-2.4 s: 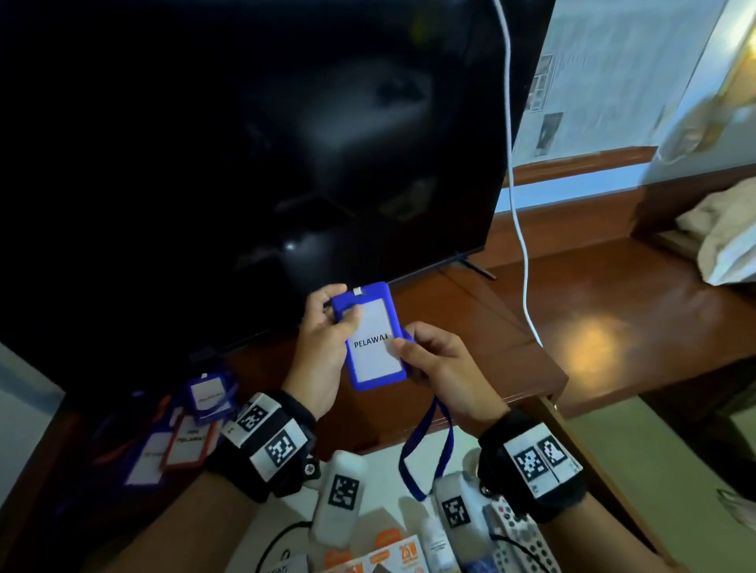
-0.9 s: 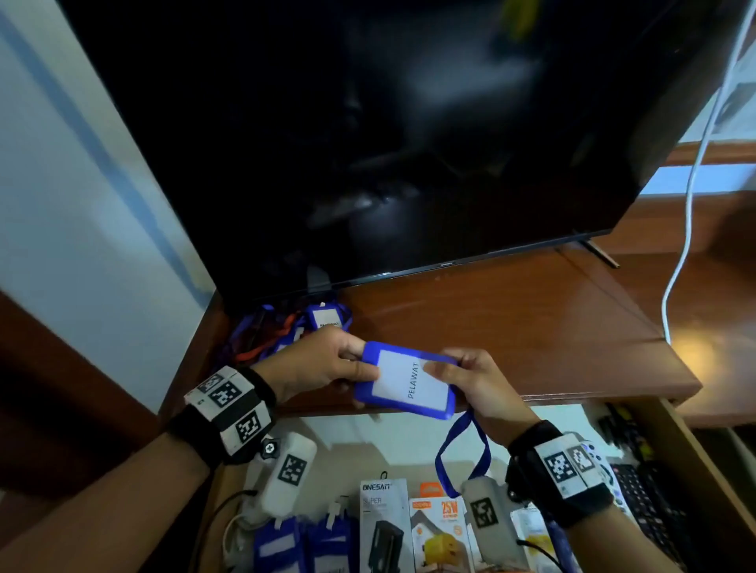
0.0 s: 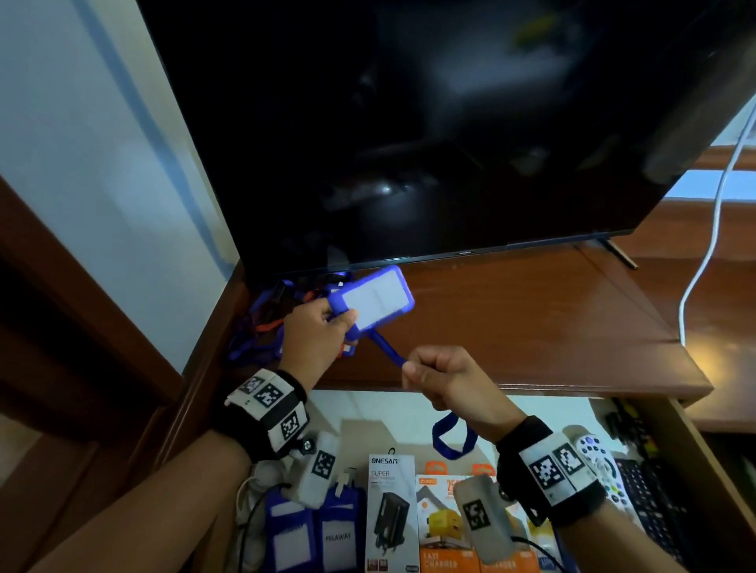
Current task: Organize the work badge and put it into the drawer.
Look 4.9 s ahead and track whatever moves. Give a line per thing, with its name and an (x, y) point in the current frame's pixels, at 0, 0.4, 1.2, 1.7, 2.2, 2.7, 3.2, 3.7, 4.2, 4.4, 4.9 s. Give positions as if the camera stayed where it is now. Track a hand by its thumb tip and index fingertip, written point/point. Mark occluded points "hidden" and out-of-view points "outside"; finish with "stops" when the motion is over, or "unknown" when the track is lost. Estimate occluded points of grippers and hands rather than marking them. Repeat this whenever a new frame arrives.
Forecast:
blue badge holder with lanyard: (373, 300) (411, 406) (388, 299) (383, 386) (384, 390) (338, 363) (302, 494) (330, 533) (338, 522) stops
blue badge holder with lanyard: (344, 299) (344, 299) (344, 299) (344, 299) (344, 299) (344, 299) (344, 299) (344, 299) (349, 297) (353, 300) (398, 325)
left hand: (351, 311)/(349, 307) (383, 393)/(372, 389) (360, 317)/(369, 310) (370, 383)/(360, 385) (356, 386)/(368, 364) (316, 375)/(326, 359) (281, 474)/(279, 475) (327, 498)/(322, 489) (342, 492)/(341, 454) (335, 489)/(329, 477) (334, 444)/(335, 437)
right hand: (405, 364)/(413, 389) (415, 345)/(429, 370) (399, 372)/(411, 397) (390, 383)/(403, 405) (387, 387)/(377, 398) (342, 396)/(338, 417) (369, 340)/(365, 340) (331, 317)/(378, 309) (341, 315)/(378, 306) (357, 309)/(366, 314) (410, 332)/(409, 332)

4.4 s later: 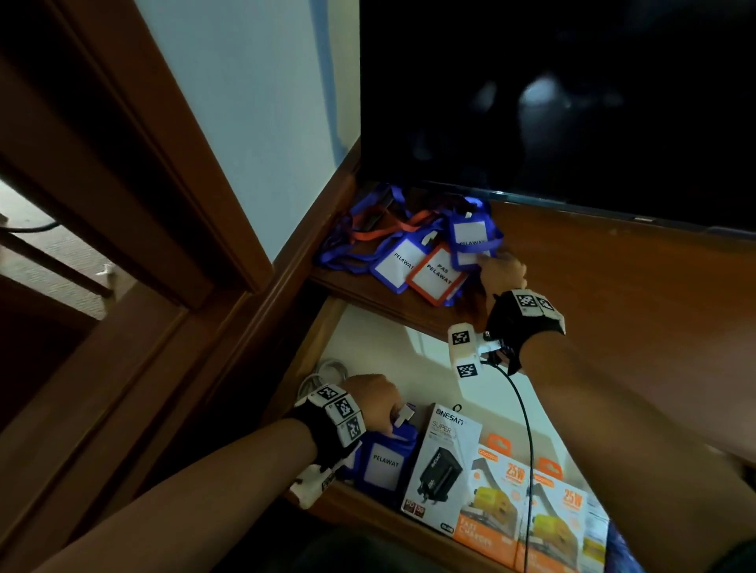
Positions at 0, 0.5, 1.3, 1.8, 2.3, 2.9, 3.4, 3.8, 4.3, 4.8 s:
blue badge holder with lanyard: (471, 237) (529, 295) outside (701, 374) (620, 380) (634, 376) (624, 389) (602, 410) (604, 400) (608, 362)
left hand: (393, 431)/(389, 414) (408, 393)/(408, 383) (449, 316)/(450, 280) (565, 323)/(557, 326) (597, 341)/(613, 318) (592, 334)/(621, 299) (579, 353)/(581, 312) (547, 358)/(555, 352) (540, 361)/(544, 365) (545, 335)/(534, 332)
right hand: (476, 252)/(480, 259) (540, 306)/(539, 306) outside (689, 388)/(699, 400) (653, 363)/(639, 366) (657, 358)/(610, 342) (608, 389)/(595, 376) (595, 411)/(571, 399) (599, 395)/(580, 393) (560, 390)/(560, 411)

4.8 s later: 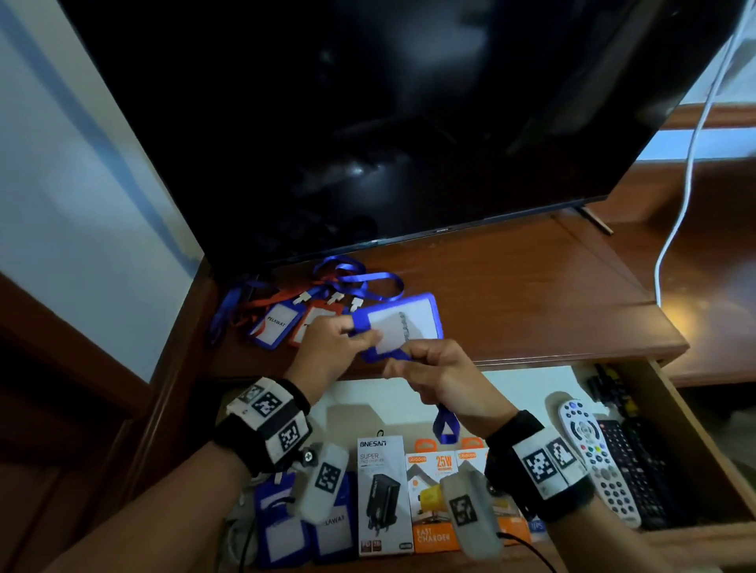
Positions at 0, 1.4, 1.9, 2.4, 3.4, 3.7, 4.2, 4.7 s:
blue badge holder with lanyard: (399, 327) (338, 304) (341, 432) (335, 352) (38, 496) (103, 512) (253, 536) (253, 536)
red badge holder with lanyard: (314, 320) (314, 320) (314, 320) (314, 320) (314, 320) (314, 320) (315, 328) (332, 321)
left hand: (380, 332)/(375, 334) (334, 318)/(338, 308) (362, 408)/(368, 406) (348, 353)/(359, 332) (264, 474)/(248, 480) (275, 489)/(272, 482) (286, 465)/(292, 436) (319, 340)/(302, 300)
right hand: (393, 363)/(394, 377) (379, 362)/(387, 390) (384, 335)/(396, 357) (362, 346)/(367, 352) (291, 334)/(326, 291) (294, 339)/(328, 294) (306, 336)/(329, 290) (338, 306)/(344, 292)

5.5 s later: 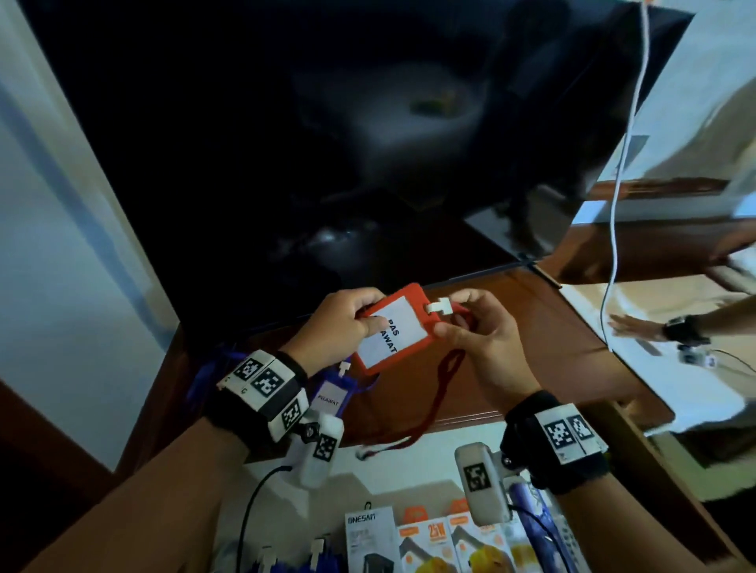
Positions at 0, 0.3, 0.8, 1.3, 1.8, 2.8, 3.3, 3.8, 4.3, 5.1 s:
red badge holder with lanyard: (393, 328) (403, 318) (399, 340) (397, 407) (401, 435) (374, 384) (396, 449) (360, 352) (360, 491) (329, 439)
left hand: (388, 318)/(394, 318) (391, 304)/(399, 305) (397, 315)/(395, 309) (368, 368)/(382, 360) (375, 414)/(372, 419) (339, 371)/(337, 378) (358, 421)/(371, 413) (322, 357)/(331, 357) (326, 458)/(324, 461) (302, 435)/(314, 418)
right hand: (432, 330)/(449, 305) (450, 312)/(442, 303) (422, 340)/(418, 347) (411, 387)/(407, 393) (405, 412)/(405, 415) (384, 404)/(386, 426) (392, 397)/(399, 413) (358, 405)/(374, 427) (350, 440)/(369, 460) (329, 419)/(310, 433)

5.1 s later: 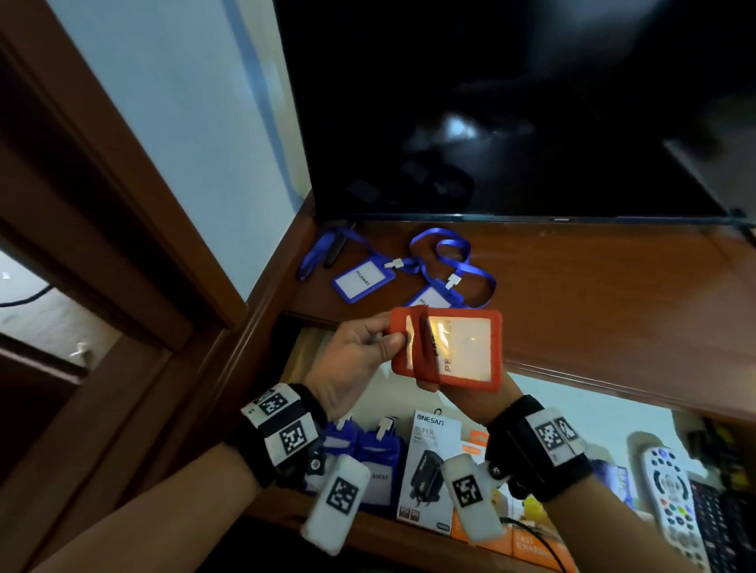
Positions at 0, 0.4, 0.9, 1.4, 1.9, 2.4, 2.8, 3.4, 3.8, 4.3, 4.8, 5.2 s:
red badge holder with lanyard: (446, 347) (409, 351) (369, 451) (373, 474) stops
blue badge holder with lanyard: (433, 300) (433, 300) (427, 309) (435, 322) (457, 345) (477, 341) (477, 315) (499, 323) (512, 341) (509, 348) (500, 316) (475, 278)
left hand: (410, 331)/(422, 319) (372, 343)/(386, 333) (364, 419)/(357, 419) (387, 447)/(374, 438) (421, 332)/(425, 354) (475, 326)/(485, 307) (476, 298)/(487, 273) (479, 303)/(477, 277) (494, 319)/(502, 316) (495, 326)/(488, 329) (460, 302)/(465, 310) (444, 273)/(438, 290)
right hand: (437, 325)/(419, 332) (404, 335)/(383, 345) (413, 339)/(427, 302) (435, 354)/(434, 327) (468, 362)/(461, 346) (516, 337)/(513, 330) (529, 288)/(511, 321) (507, 320)/(503, 333) (522, 337)/(544, 356) (518, 342)/(532, 347) (558, 308)/(523, 329) (476, 346)/(477, 364)

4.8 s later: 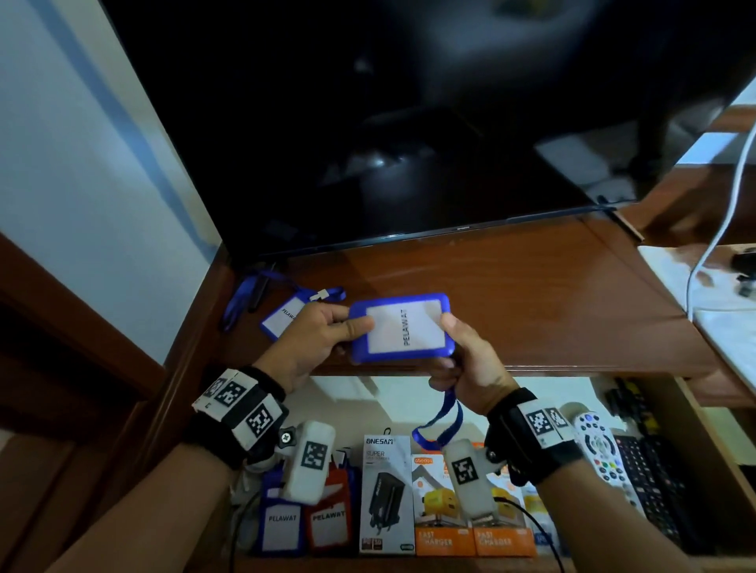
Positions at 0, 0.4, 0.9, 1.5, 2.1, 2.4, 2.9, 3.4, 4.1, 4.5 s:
blue badge holder with lanyard: (402, 328) (375, 298) (394, 421) (373, 334) (367, 442) (362, 408) (301, 358) (260, 496) (270, 514) (281, 505)
blue badge holder with lanyard: (283, 317) (283, 317) (283, 317) (283, 317) (283, 317) (283, 317) (283, 317) (283, 317) (313, 332) (360, 358)
left hand: (368, 322)/(374, 329) (351, 298)/(350, 315) (373, 395)/(366, 401) (342, 336)/(355, 332) (352, 414)/(325, 422) (342, 388)/(354, 387) (280, 353)/(299, 351) (266, 466)/(256, 465) (288, 485)/(278, 468) (319, 389)/(319, 398)
right hand: (442, 311)/(426, 335) (387, 360)/(389, 377) (392, 364)/(402, 370) (370, 364)/(376, 387) (375, 372)/(378, 388) (356, 382)/(364, 390) (290, 376)/(287, 383) (307, 337)/(312, 318) (302, 388)/(312, 330) (367, 382)/(362, 359)

